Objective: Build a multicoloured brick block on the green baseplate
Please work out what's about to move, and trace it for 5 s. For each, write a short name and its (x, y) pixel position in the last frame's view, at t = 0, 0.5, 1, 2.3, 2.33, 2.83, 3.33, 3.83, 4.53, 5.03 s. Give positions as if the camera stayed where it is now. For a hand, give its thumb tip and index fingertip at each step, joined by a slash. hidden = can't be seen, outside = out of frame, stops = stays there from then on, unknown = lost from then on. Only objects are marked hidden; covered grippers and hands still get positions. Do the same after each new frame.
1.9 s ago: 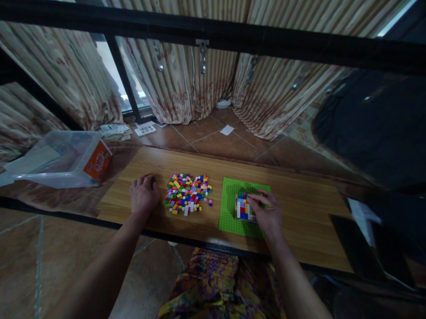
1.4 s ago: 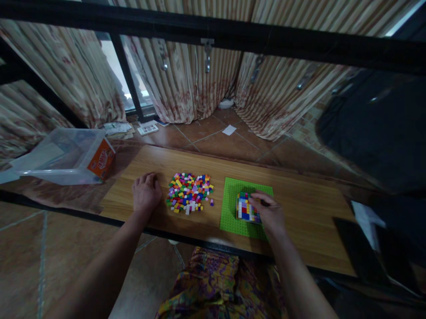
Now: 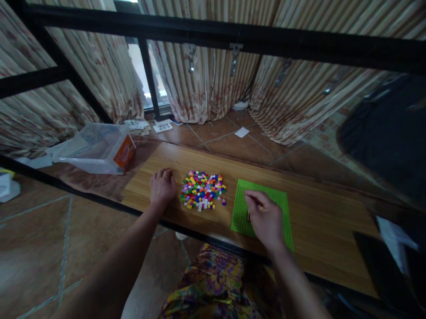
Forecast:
right hand: (249, 198)/(243, 195) (225, 193)/(220, 193) (229, 194)/(223, 191) (264, 201)/(265, 197) stops

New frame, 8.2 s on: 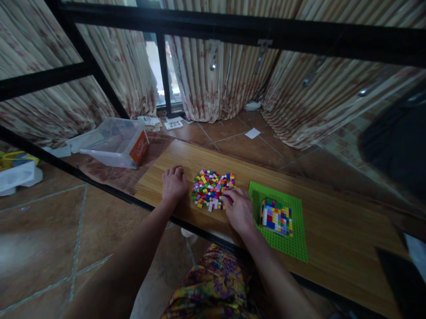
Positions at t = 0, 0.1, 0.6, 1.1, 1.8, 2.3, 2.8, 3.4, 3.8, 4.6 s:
small pink brick: hidden hidden hidden hidden (236, 201) (236, 201) (236, 201) (234, 200) (247, 202) (278, 209)
small red brick: hidden (217, 194) (235, 196) (287, 206) (283, 207) (283, 206) hidden hidden hidden hidden
right hand: (224, 196)/(221, 195) (216, 196)/(217, 194) (240, 199)/(233, 195) (293, 207)/(287, 204) (287, 208)/(281, 204) (284, 207)/(281, 204) (264, 203)/(259, 200) (236, 202)/(235, 203) (241, 202)/(237, 204) (281, 209)/(278, 210)

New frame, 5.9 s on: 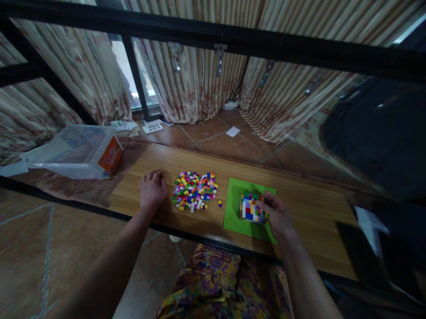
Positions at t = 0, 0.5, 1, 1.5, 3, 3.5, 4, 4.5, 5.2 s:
small dark purple brick: (220, 206) (220, 206) (221, 206) (231, 204) (256, 200) (256, 200) (257, 199) (257, 198) hidden
right hand: (258, 200)/(263, 193) (229, 205)/(224, 203) (220, 206)/(216, 200) (234, 205)/(229, 204) (259, 202)/(255, 198) (258, 201)/(256, 199) (260, 197)/(262, 194) (258, 198)/(258, 195) (217, 191)/(211, 193)

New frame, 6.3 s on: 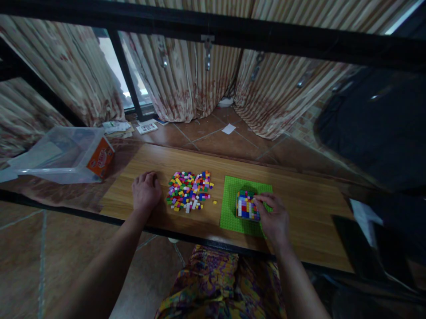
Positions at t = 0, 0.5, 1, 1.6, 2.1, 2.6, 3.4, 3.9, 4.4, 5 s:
small yellow brick: (215, 202) (215, 202) (215, 202) (215, 202) hidden hidden (257, 198) (257, 198) (258, 197) hidden
left hand: (157, 180)/(157, 174) (157, 180)/(158, 174) (157, 180)/(158, 174) (157, 180)/(157, 175) (157, 181)/(157, 175) (157, 180)/(157, 174) (157, 180)/(157, 174) (157, 180)/(157, 174) (157, 180)/(158, 174) (170, 177)/(171, 171)
right hand: (257, 200)/(254, 200) (254, 199)/(254, 195) (252, 199)/(254, 192) (249, 203)/(248, 198) (215, 203)/(212, 203) (230, 208)/(226, 209) (258, 199)/(256, 198) (257, 198)/(259, 194) (258, 198)/(261, 195) (208, 173)/(203, 169)

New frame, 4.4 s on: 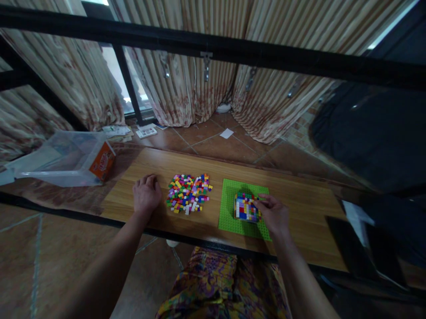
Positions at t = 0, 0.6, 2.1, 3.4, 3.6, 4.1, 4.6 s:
small blue brick: hidden hidden hidden (206, 208) (207, 208) (214, 203) (218, 216)
left hand: (157, 183)/(158, 177) (170, 180)/(171, 175) (186, 199)/(181, 187) (198, 215)/(202, 204) (198, 215)/(202, 204) (200, 215)/(202, 205) (214, 223)/(215, 216)
right hand: (255, 200)/(258, 197) (207, 177)/(202, 172) (211, 201)/(209, 197) (206, 213)/(202, 208) (206, 213)/(204, 209) (212, 206)/(210, 200) (218, 220)/(216, 219)

